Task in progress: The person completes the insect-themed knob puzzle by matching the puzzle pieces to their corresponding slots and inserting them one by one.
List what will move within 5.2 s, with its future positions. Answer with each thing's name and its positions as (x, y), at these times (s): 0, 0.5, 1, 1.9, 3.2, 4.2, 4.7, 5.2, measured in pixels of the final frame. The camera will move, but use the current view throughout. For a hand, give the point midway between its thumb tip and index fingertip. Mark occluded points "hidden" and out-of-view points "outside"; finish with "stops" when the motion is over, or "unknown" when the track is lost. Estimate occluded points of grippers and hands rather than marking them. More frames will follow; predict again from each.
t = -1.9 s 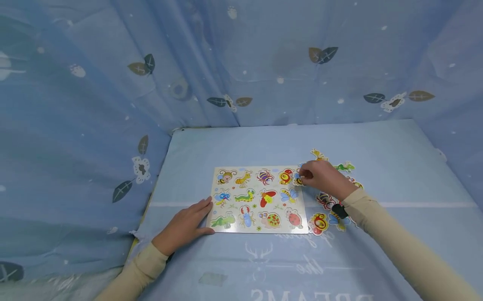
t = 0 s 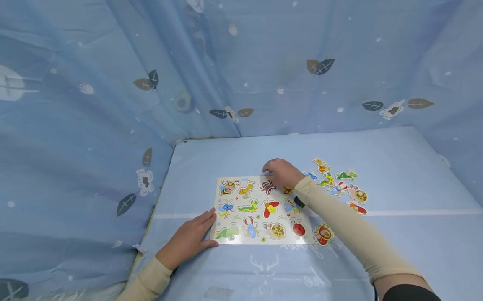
orange ant puzzle piece: (322, 166) (319, 162) (320, 165) (245, 192) stops
blue fly puzzle piece: (312, 176) (312, 176) (312, 176) (312, 176) (312, 176) (308, 177) (261, 191) (224, 209)
right hand: (262, 175) (317, 168) (317, 167) (244, 189) (252, 186) (307, 178) (259, 190) (222, 209)

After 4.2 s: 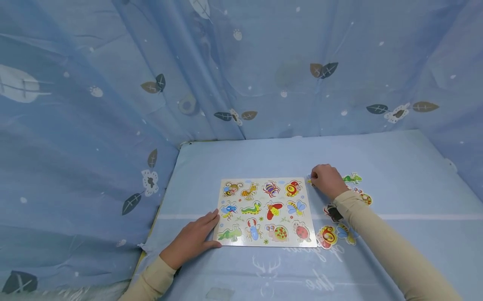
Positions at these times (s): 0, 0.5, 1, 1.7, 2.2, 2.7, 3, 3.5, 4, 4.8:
blue fly puzzle piece: (311, 180) (264, 193) (227, 210) (225, 212) (229, 211) stops
green caterpillar puzzle piece: (329, 184) (329, 184) (329, 184) (329, 184) (329, 184) (328, 184) (327, 185) (327, 185) (291, 190) (250, 209)
right hand: (310, 180) (262, 191) (225, 210) (224, 211) (232, 207) (298, 185) (322, 184) (325, 185) (290, 189) (248, 210)

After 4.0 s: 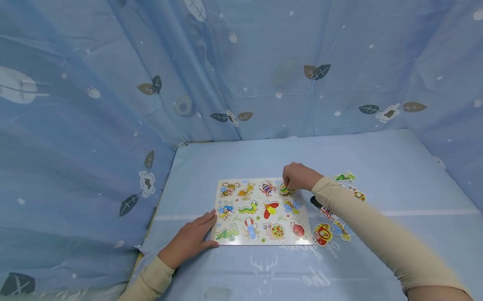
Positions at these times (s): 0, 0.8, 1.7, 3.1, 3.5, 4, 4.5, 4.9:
green caterpillar puzzle piece: (287, 190) (247, 209) stops
blue stag beetle puzzle piece: (335, 191) (335, 191) (335, 191) (333, 190) (313, 193) (262, 223) (251, 232) (249, 232)
right hand: (286, 189) (245, 210) (244, 212) (332, 194) (310, 194) (260, 222) (247, 232) (245, 232)

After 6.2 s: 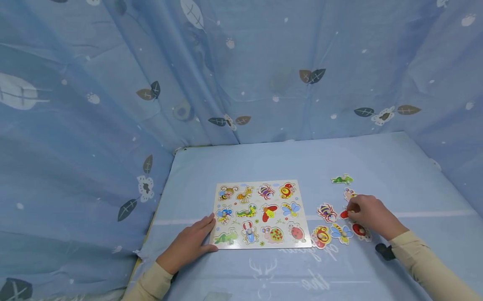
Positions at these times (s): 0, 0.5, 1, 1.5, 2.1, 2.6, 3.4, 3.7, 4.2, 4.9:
red-winged moth puzzle piece: (348, 213) (338, 209) (285, 208) (267, 214) stops
striped spider puzzle piece: (327, 212) (327, 212) (327, 212) (327, 212) (327, 212) (326, 211) (325, 211) (299, 199) (265, 192) (265, 192)
right hand: (347, 216) (337, 211) (282, 208) (266, 214) (264, 214) (305, 210) (323, 213) (295, 201) (261, 193) (265, 195)

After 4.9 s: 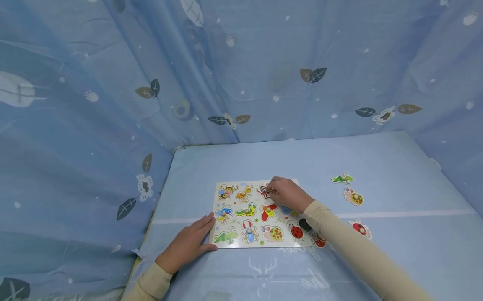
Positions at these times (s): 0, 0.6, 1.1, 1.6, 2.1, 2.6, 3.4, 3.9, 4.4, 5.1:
red and yellow firefly puzzle piece: (318, 240) (323, 239) (326, 242) (314, 227) (287, 192) stops
green grasshopper puzzle piece: (342, 179) (342, 179) (342, 179) (342, 179) (342, 179) (342, 179) (340, 179) (339, 178) (317, 182) (223, 236)
right hand: (265, 195) (315, 236) (322, 246) (313, 229) (288, 194) (283, 191) (318, 177) (339, 180) (315, 184) (224, 235)

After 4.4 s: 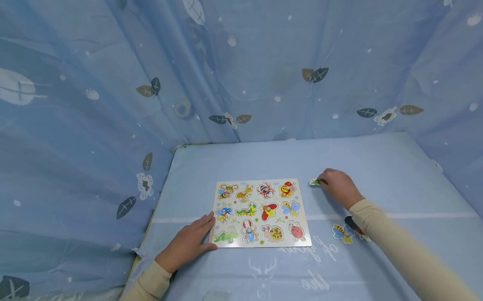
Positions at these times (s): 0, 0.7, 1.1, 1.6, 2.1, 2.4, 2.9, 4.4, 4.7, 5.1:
green grasshopper puzzle piece: (318, 182) (223, 236) (220, 238) (220, 237) (225, 236) stops
blue-winged dragonfly puzzle piece: (343, 233) (343, 233) (343, 233) (343, 233) (343, 233) (343, 233) (339, 233) (287, 209) stops
right hand: (316, 184) (224, 235) (220, 238) (222, 238) (282, 227) (323, 233) (342, 237) (287, 213) (287, 212) (325, 193)

